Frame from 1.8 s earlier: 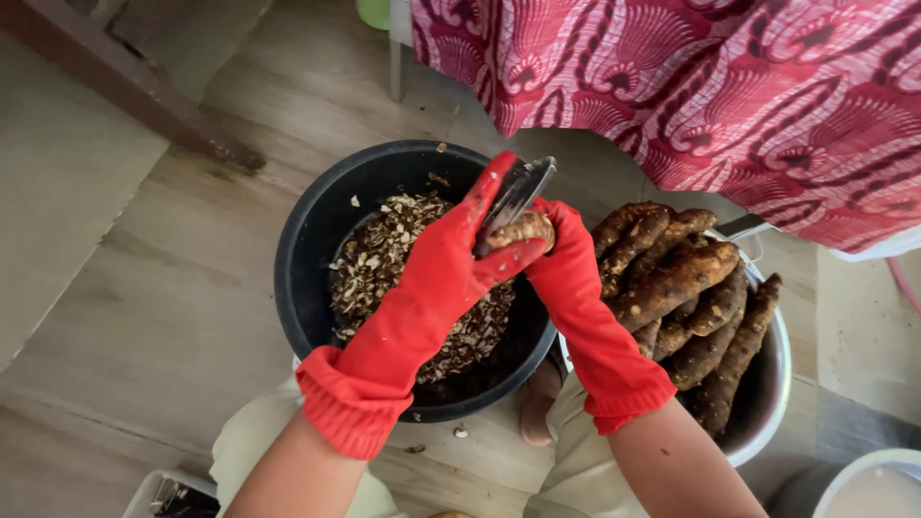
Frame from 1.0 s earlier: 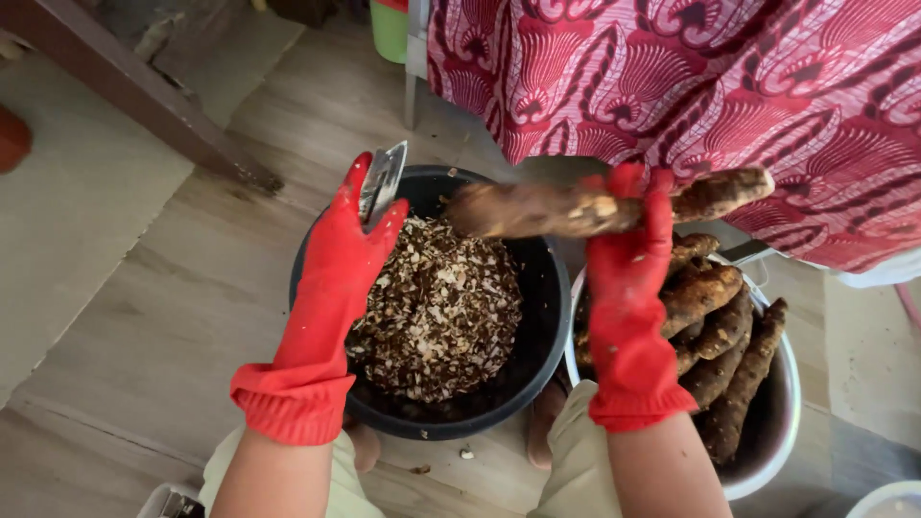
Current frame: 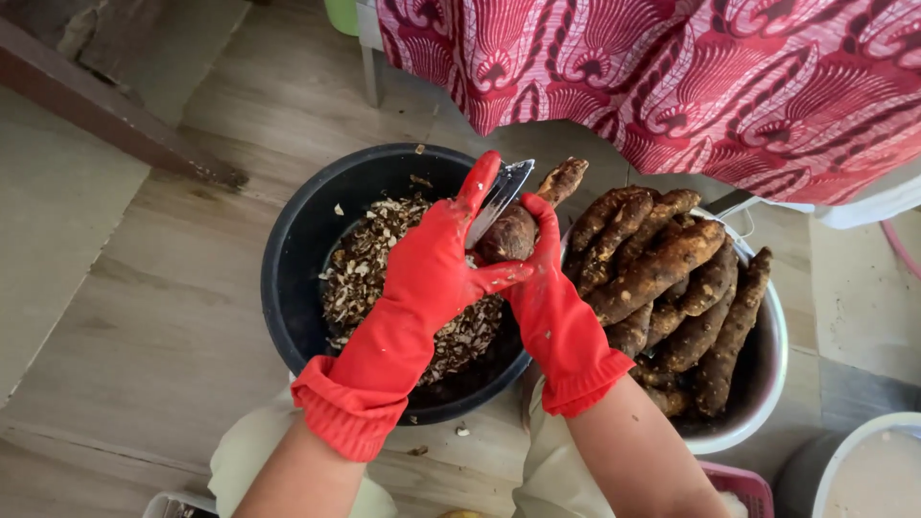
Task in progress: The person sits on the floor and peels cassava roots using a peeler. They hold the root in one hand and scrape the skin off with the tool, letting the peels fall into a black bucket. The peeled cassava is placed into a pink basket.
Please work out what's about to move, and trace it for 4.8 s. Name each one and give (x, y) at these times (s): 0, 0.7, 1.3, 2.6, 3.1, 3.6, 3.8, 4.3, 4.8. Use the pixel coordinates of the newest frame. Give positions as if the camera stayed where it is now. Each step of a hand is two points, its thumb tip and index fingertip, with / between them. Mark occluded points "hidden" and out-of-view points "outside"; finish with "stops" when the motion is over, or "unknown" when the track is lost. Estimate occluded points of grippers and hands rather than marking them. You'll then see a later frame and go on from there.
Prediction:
long bent cassava root: (530, 213) (533, 219) (549, 219) (446, 206) (457, 207) (445, 218) (464, 207) (458, 205) (453, 205)
metal peeler: (498, 200) (505, 217) (523, 229) (412, 174) (451, 229) (445, 254) (484, 275) (453, 221) (427, 179)
left hand: (530, 276)/(494, 155) (526, 267)/(502, 193) (523, 259)/(524, 201) (387, 194)/(395, 197) (425, 234)/(431, 249) (424, 256)/(434, 273) (450, 272)/(455, 272) (435, 231)/(448, 248) (406, 198)/(418, 210)
right hand: (529, 203)/(499, 199) (515, 205)/(500, 217) (537, 204)/(510, 208) (479, 211)/(435, 251) (473, 215)/(448, 236) (459, 217)/(445, 229) (466, 207)/(457, 216) (482, 202)/(451, 223) (486, 199)/(438, 222)

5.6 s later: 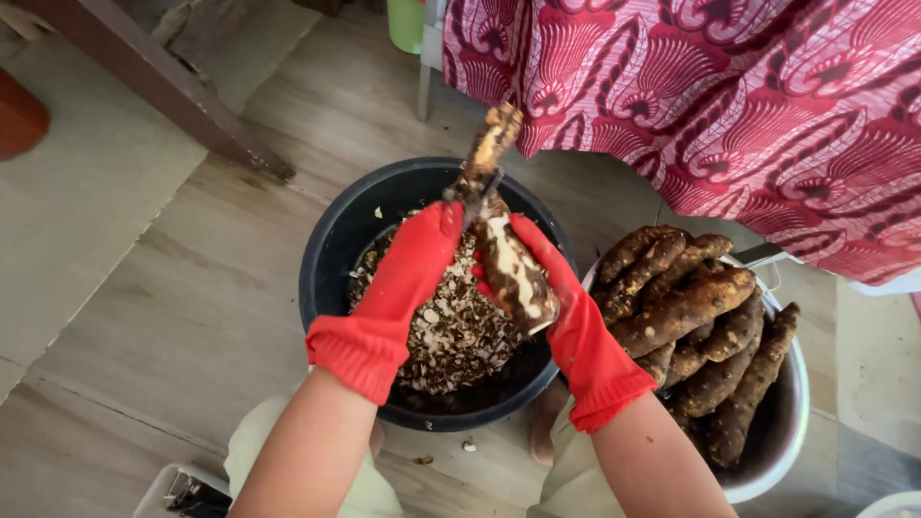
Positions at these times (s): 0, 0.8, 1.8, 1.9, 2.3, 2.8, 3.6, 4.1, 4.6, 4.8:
long bent cassava root: (497, 224) (510, 226) (497, 227) (504, 223) (518, 227) (519, 233) (510, 232) (533, 234) (508, 238) (513, 245)
metal peeler: (478, 196) (486, 197) (496, 207) (506, 227) (496, 219) (512, 239) (491, 191) (521, 294) (485, 193) (505, 211)
left hand: (462, 211)/(468, 224) (459, 204)/(466, 224) (474, 211)/(473, 217) (483, 232)/(485, 239) (459, 230)/(478, 235) (491, 251)/(488, 263) (466, 191)/(463, 202) (499, 279)/(492, 282) (452, 188)/(450, 196) (478, 208)/(468, 220)
right hand: (518, 220)/(485, 247) (540, 213)/(494, 232) (528, 227)/(513, 227) (528, 215)/(508, 226) (528, 208)/(491, 243) (520, 225)/(500, 242) (540, 215)/(498, 243) (552, 207)/(513, 231) (532, 213)/(491, 248) (534, 215)/(497, 244)

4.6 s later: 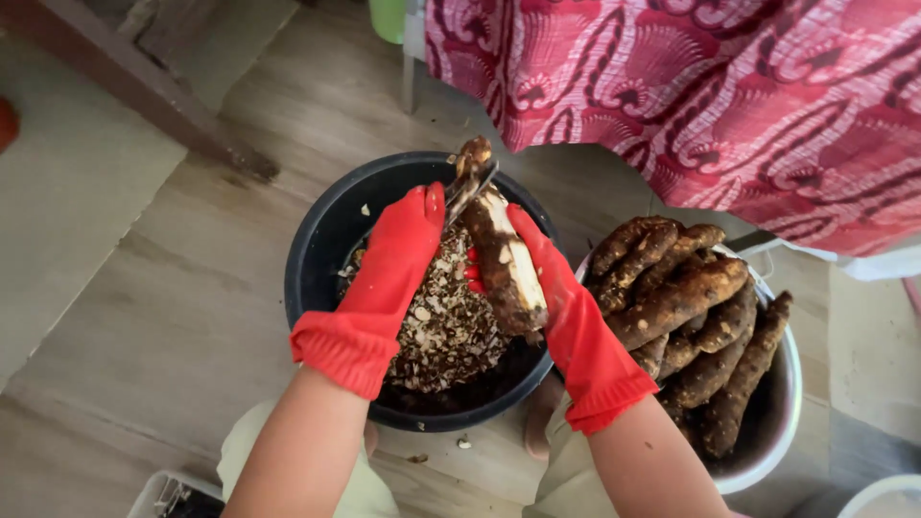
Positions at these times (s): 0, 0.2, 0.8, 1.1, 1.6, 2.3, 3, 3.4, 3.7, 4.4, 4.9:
long bent cassava root: (495, 236) (501, 243) (497, 236) (512, 236) (513, 238) (534, 228) (529, 235) (496, 243) (520, 234) (494, 247) (521, 234)
metal peeler: (469, 191) (492, 209) (482, 188) (505, 240) (500, 213) (517, 289) (526, 303) (473, 186) (520, 246) (489, 212) (496, 256)
left hand: (434, 188)/(434, 195) (462, 207)/(455, 218) (462, 187)/(459, 200) (484, 239)/(475, 250) (475, 216)/(475, 230) (497, 286)/(505, 290) (501, 282)/(493, 290) (452, 189)/(450, 199) (491, 255)/(486, 266) (469, 220)/(465, 233) (473, 260)/(483, 279)
right hand: (518, 210)/(478, 246) (520, 212)/(484, 242) (515, 207)/(483, 237) (531, 207)/(493, 230) (530, 205)/(493, 232) (556, 194)/(516, 212) (534, 195)/(497, 225) (514, 209)/(474, 244) (543, 206)/(507, 222) (517, 216)/(477, 240) (549, 207)/(512, 220)

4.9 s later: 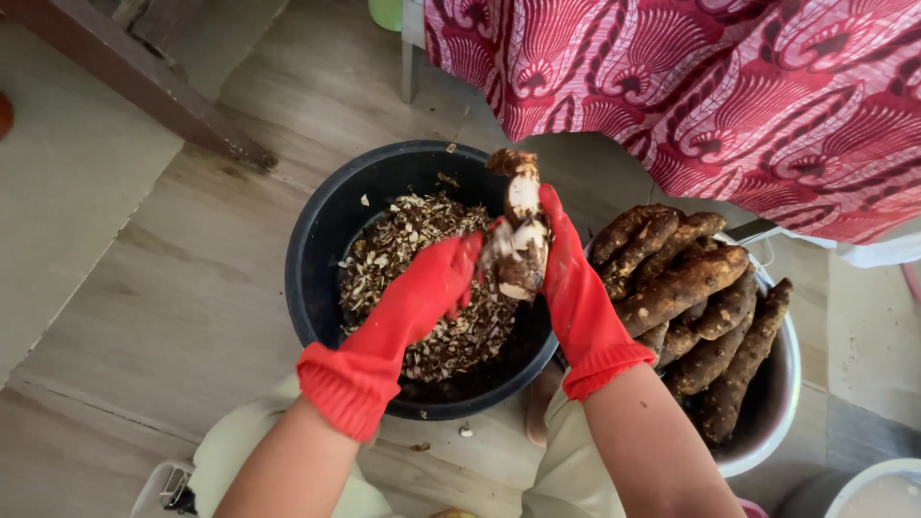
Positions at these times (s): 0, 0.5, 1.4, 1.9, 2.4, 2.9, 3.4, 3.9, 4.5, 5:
long bent cassava root: (522, 223) (471, 257) (470, 286) (469, 280) (472, 276) (477, 272) (468, 265) (462, 280) (453, 278) (453, 263)
metal peeler: (498, 245) (472, 258) (481, 276) (480, 286) (484, 296) (477, 290) (487, 324) (470, 265) (476, 308) (471, 323)
left hand: (475, 249)/(485, 268) (496, 267)/(468, 273) (479, 287)/(464, 285) (465, 280)/(469, 307) (474, 292)/(469, 315) (476, 295)/(472, 313) (469, 318)/(455, 334) (456, 264)/(452, 290) (458, 305)/(451, 331) (451, 324)/(435, 342)
right hand: (551, 196)/(514, 209) (496, 237)/(473, 263) (499, 282)/(478, 290) (514, 280)/(491, 284) (500, 287)/(488, 282) (506, 274)/(484, 273) (490, 281)/(483, 266) (488, 281)/(464, 282) (459, 277)/(450, 272) (477, 282)/(477, 258)

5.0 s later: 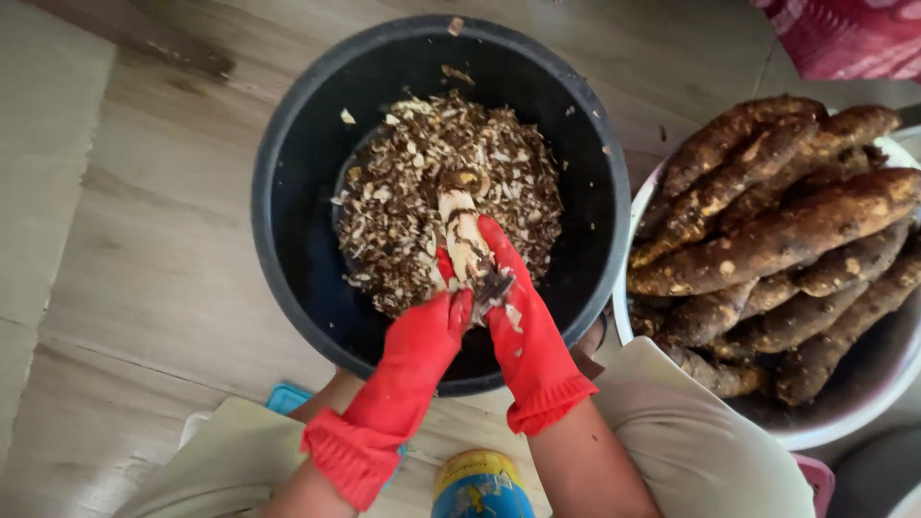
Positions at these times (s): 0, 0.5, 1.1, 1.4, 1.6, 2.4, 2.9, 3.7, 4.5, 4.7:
long bent cassava root: (460, 223) (457, 227) (448, 232) (446, 231) (452, 239) (462, 236) (477, 239) stops
metal peeler: (491, 291) (484, 279) (462, 266) (468, 281) (481, 311) (483, 296) (475, 255) (494, 274) (477, 230) (513, 286)
left hand: (464, 296)/(447, 312) (463, 273)/(459, 283) (446, 270)/(441, 294) (448, 287)/(445, 309) (460, 306)/(460, 321) (464, 302)/(464, 324) (458, 254)/(452, 274) (488, 270)/(480, 298) (470, 229)/(458, 251) (500, 278)/(486, 304)
right hand: (493, 252)/(494, 210) (482, 210)/(460, 219) (483, 224)/(461, 231) (484, 229)/(462, 236) (471, 210)/(449, 218) (487, 236)/(467, 251) (513, 260)/(493, 268) (515, 261)/(503, 265) (520, 260)/(507, 266) (517, 270)/(504, 276)

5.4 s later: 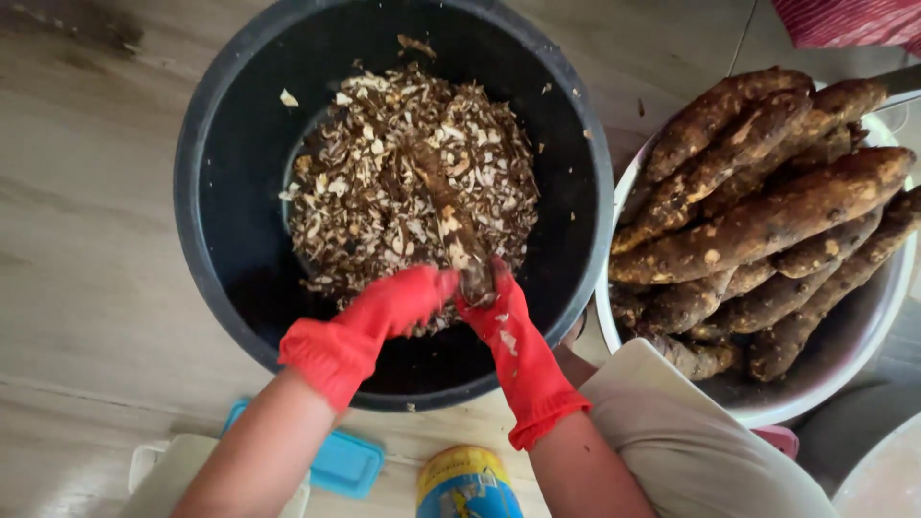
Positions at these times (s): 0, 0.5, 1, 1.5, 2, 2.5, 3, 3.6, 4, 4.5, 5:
long bent cassava root: (453, 220) (458, 220) (458, 211) (459, 217) (462, 215) (464, 210) (465, 204) (463, 204) stops
metal peeler: (476, 279) (475, 288) (481, 271) (451, 202) (449, 208) (484, 287) (476, 252) (502, 261) (482, 251) (464, 244) (457, 243)
left hand: (449, 269)/(442, 304) (458, 276)/(438, 301) (466, 267)/(447, 291) (448, 205)/(433, 227) (445, 220)/(437, 248) (454, 268)/(439, 304) (460, 255)/(447, 275) (480, 262)/(470, 291) (461, 258)/(454, 284) (439, 250)/(445, 276) (435, 256)/(443, 288)
right hand: (481, 270)/(494, 267) (462, 284)/(488, 256) (498, 253)/(490, 257) (486, 252)/(475, 256) (491, 247)/(478, 254) (510, 246)/(492, 245) (512, 238)/(477, 238) (500, 244)/(482, 248) (508, 232)/(480, 238) (479, 250)/(481, 245) (495, 224)/(459, 233)

